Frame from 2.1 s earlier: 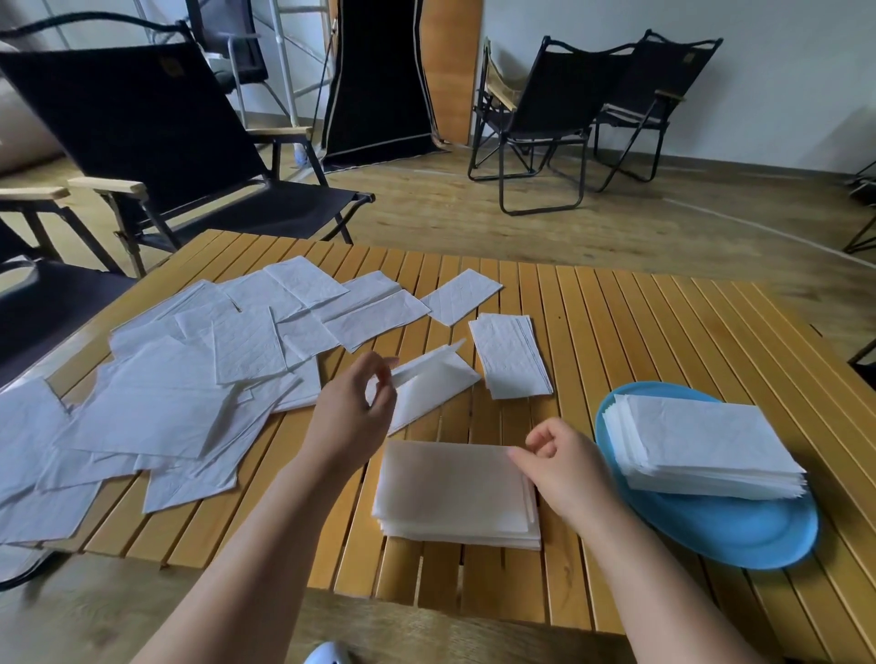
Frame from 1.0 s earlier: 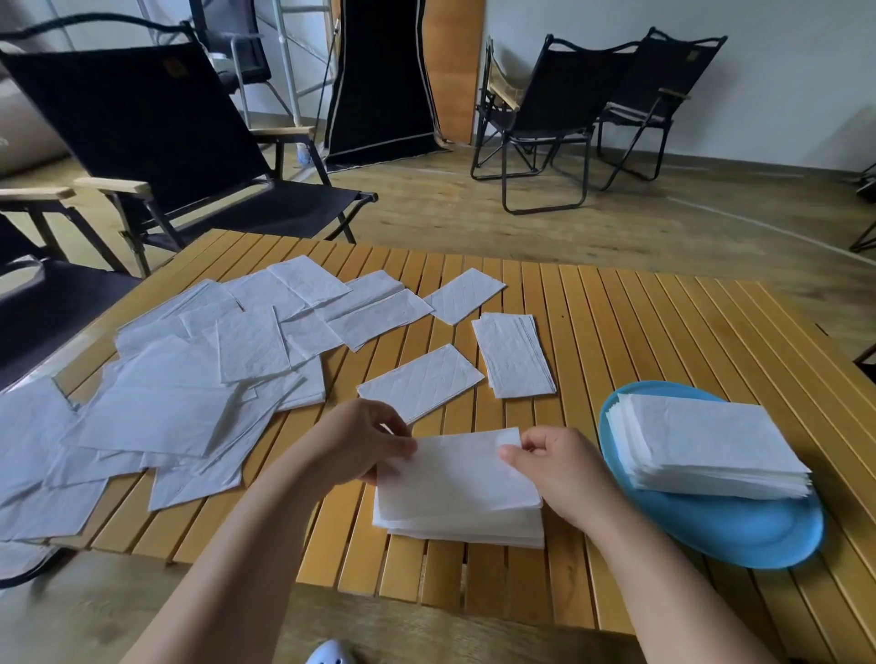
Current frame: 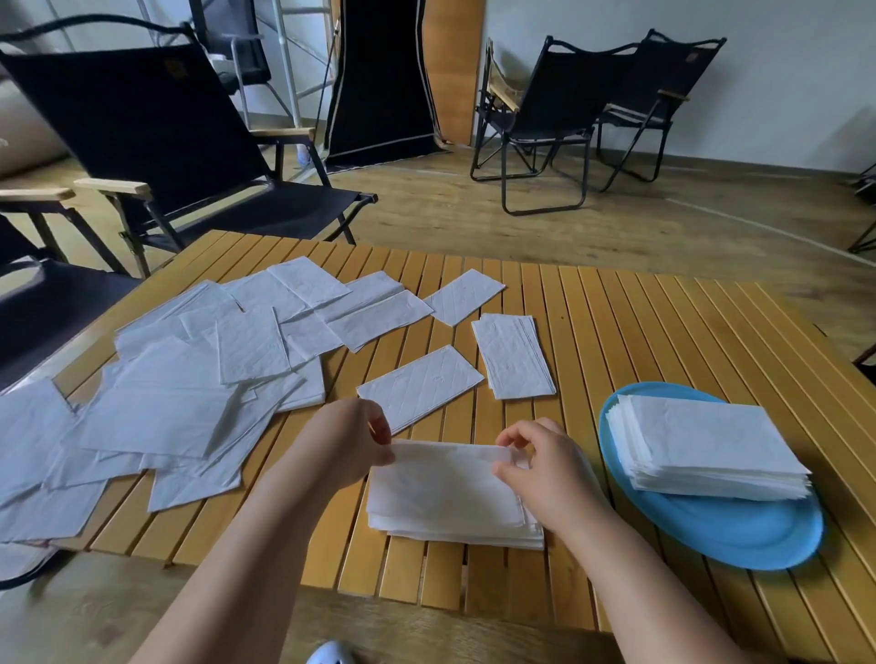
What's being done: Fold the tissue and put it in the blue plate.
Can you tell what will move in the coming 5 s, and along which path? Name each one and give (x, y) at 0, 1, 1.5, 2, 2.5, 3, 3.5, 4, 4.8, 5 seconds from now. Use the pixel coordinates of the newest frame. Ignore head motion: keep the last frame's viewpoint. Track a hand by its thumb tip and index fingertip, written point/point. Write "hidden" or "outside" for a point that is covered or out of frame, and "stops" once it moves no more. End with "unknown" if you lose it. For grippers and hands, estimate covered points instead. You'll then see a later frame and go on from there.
white folded tissue: (445, 483) (469, 471) (461, 491) (461, 491) (461, 491) (461, 491) (461, 491) (461, 491) hidden hidden
white folded tissue: (422, 385) (422, 385) (422, 385) (426, 382) (437, 363) (465, 403) (485, 422) (479, 444) (460, 483) (459, 485)
left hand: (394, 452)/(390, 440) (415, 433)/(418, 430) (410, 410)/(393, 400) (397, 408)/(405, 404) (410, 372)/(414, 379) (404, 358)/(422, 373) (421, 399)/(443, 395) (428, 412)/(435, 413) (417, 435)/(410, 442) (414, 441)/(405, 447)
right hand: (495, 458)/(497, 440) (510, 449)/(515, 457) (505, 455)/(536, 430) (518, 443)/(535, 427) (515, 430)/(540, 387) (517, 408)/(511, 398) (537, 401)/(529, 388) (523, 413)/(526, 403) (512, 445)/(517, 451) (509, 447)/(517, 452)

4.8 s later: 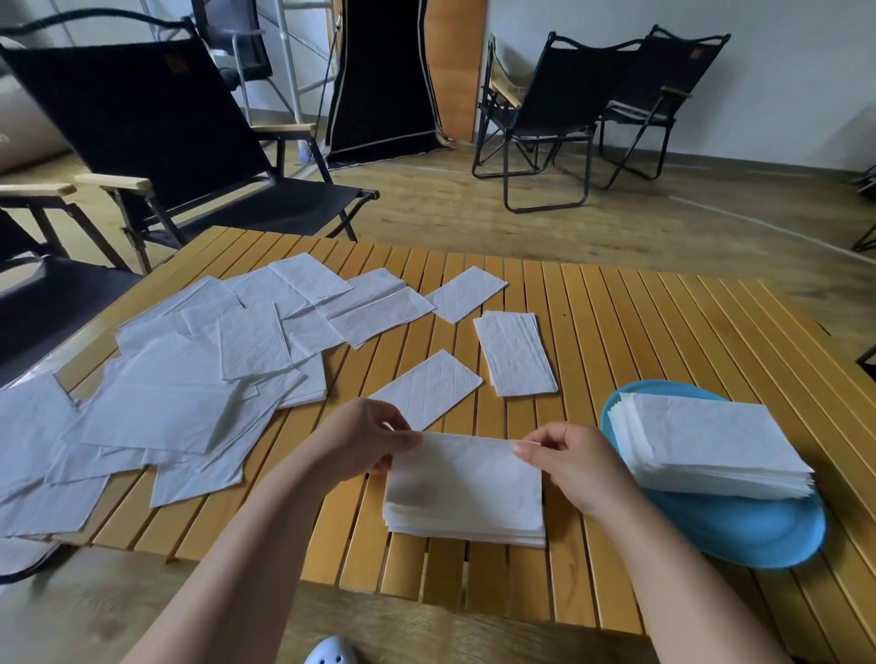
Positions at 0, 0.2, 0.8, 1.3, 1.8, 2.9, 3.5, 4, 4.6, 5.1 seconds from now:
white folded tissue: (428, 389) (428, 389) (428, 389) (428, 392) (430, 387) (479, 400) (480, 440) (467, 421) (464, 475) hidden
stack of folded white tissues: (463, 518) (463, 518) (463, 518) (463, 518) (463, 518) (463, 518) (463, 518) (463, 518) (463, 518) (465, 489)
left hand: (418, 432)/(411, 439) (415, 437)/(407, 444) (386, 405)/(372, 384) (379, 405)/(378, 390) (384, 413)/(387, 405) (438, 390)/(441, 379) (432, 382)/(429, 336) (423, 390)/(436, 382) (423, 430)/(419, 431) (426, 466)/(408, 433)
right hand: (513, 442)/(518, 448) (511, 444)/(519, 449) (512, 449)/(526, 445) (512, 452)/(524, 449) (513, 453)/(525, 448) (522, 406)/(529, 406) (547, 384)/(580, 350) (529, 407)/(528, 405) (514, 437)/(516, 441) (502, 468)/(535, 459)

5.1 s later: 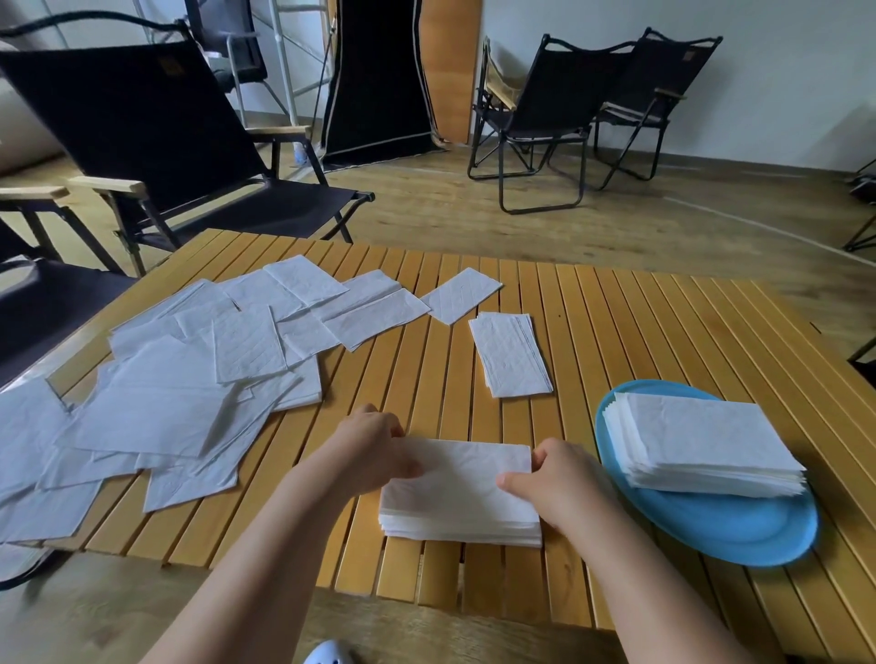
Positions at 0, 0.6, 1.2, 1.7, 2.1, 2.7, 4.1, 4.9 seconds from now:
stack of folded white tissues: (458, 490) (515, 452) (704, 418) (684, 425) (674, 428) (696, 417) stops
white folded tissue: (460, 294) (460, 294) (460, 294) (460, 294) (460, 294) (460, 294) (460, 294) (456, 313)
left hand: (421, 468)/(404, 435) (461, 433)/(475, 418) (661, 378)/(651, 358) (672, 403)/(670, 365) (671, 421)/(659, 386) (484, 412)/(468, 369) (282, 351)/(261, 315) (298, 383)/(285, 344)
right hand: (497, 469)/(530, 460) (565, 425)/(589, 399) (785, 406)/(808, 383) (762, 425)/(763, 411) (762, 423)/(764, 414) (549, 409)/(564, 380) (394, 321)/(416, 297) (421, 355)/(424, 347)

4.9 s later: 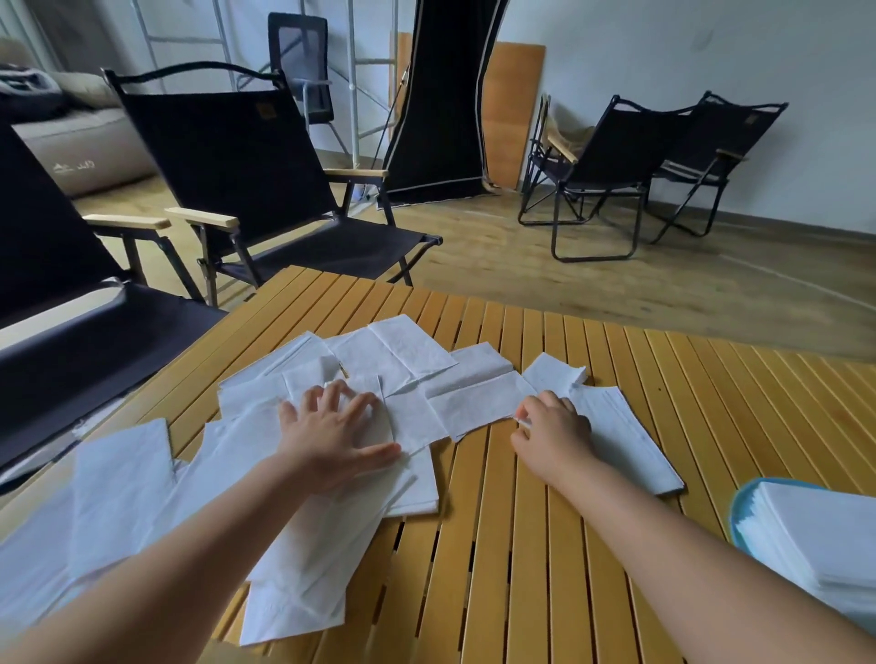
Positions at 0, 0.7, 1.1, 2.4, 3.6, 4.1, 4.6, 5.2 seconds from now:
pile of loose white tissues: (315, 465) (316, 526) (325, 515) (332, 517) (403, 501) stops
white folded tissue: (552, 376) (552, 463) (552, 468) (535, 452) (680, 591) (680, 591) (686, 609) (716, 602)
wrinkled white tissue: (627, 435) (686, 500) (623, 454) (626, 471) (827, 633) stops
left hand: (400, 448)/(375, 397) (420, 494)/(393, 426) (429, 500)/(405, 427) (404, 498)/(370, 427) (592, 505)/(582, 445) (583, 545)/(583, 498) (580, 570)/(590, 518) (621, 571)/(625, 514)
right hand: (518, 422)/(519, 413) (577, 483)/(566, 439) (657, 486)/(639, 461) (529, 517)/(523, 466) (714, 584)/(716, 529) (695, 597)/(728, 547) (658, 623)/(680, 539) (693, 565)/(698, 569)

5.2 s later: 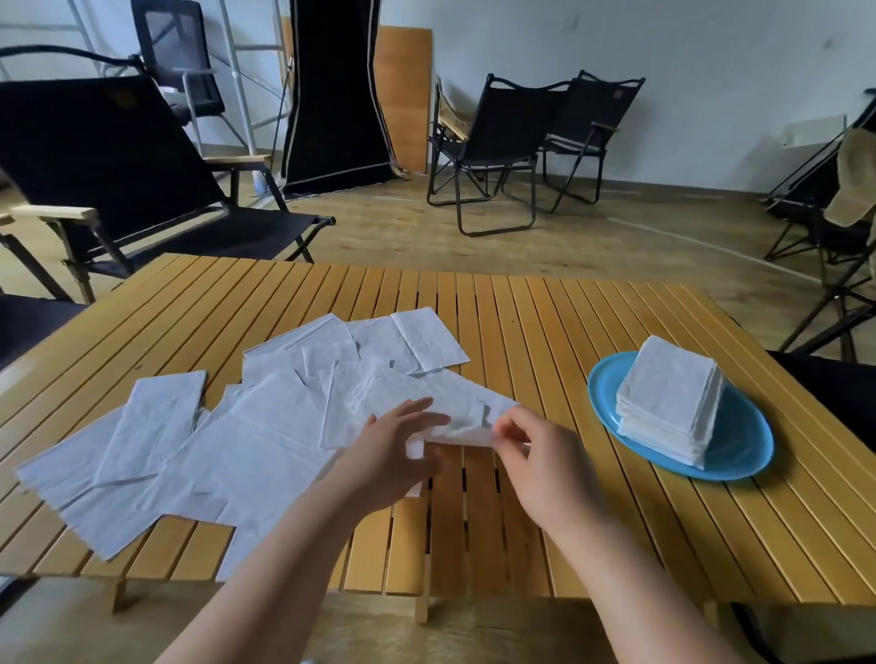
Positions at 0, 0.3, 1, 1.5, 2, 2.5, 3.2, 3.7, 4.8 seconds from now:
white folded tissue: (463, 433) (481, 428) (518, 527) (530, 540) (530, 540) (530, 540) (530, 540) hidden hidden
white folded tissue: (427, 396) (427, 396) (427, 396) (442, 417) (455, 421) (506, 451) (537, 524) (533, 534) (531, 544)
white folded tissue: hidden hidden hidden hidden hidden hidden (425, 407) (425, 407) (445, 416)
left hand: (446, 452)/(452, 410) (451, 416)/(452, 432) (437, 458)/(431, 459) (425, 437)/(434, 423) (415, 434)/(430, 423) (449, 424)/(462, 425) (453, 475)/(457, 462) (453, 485)/(455, 467) (461, 429)/(468, 405)
right hand: (493, 434)/(495, 435) (488, 421)/(498, 406) (517, 506)/(525, 501) (513, 463)/(539, 448) (504, 460)/(524, 429) (494, 431)/(510, 379) (557, 477)/(564, 481) (562, 489)/(565, 485) (525, 460)/(533, 443)

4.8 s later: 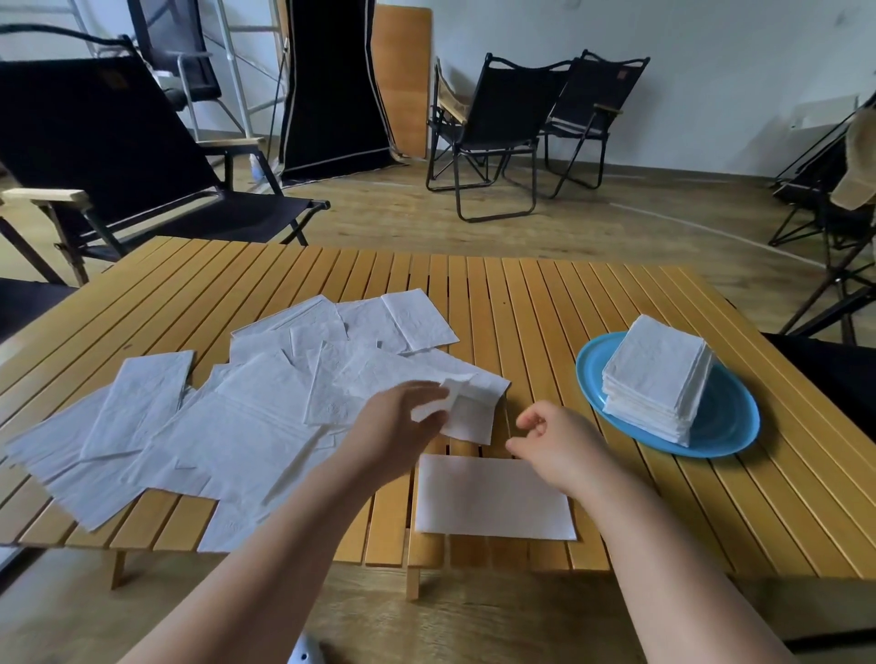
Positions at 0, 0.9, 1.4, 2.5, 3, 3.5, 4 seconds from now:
white folded tissue: (427, 393) (465, 414) (490, 473) (490, 497) stops
white folded tissue: hidden hidden (395, 376) (395, 376) (437, 374) (444, 374) (436, 384)
left hand: (443, 406)/(451, 383) (448, 383)/(448, 381) (438, 426)/(447, 416) (425, 424)/(449, 410) (426, 376)/(428, 358) (401, 347)/(407, 345) (439, 381)/(431, 371)
right hand: (508, 437)/(517, 420) (519, 360)/(521, 361) (530, 443)/(534, 445) (518, 446)/(534, 434) (492, 412)/(507, 379) (490, 388)/(490, 387) (498, 381)/(491, 356)

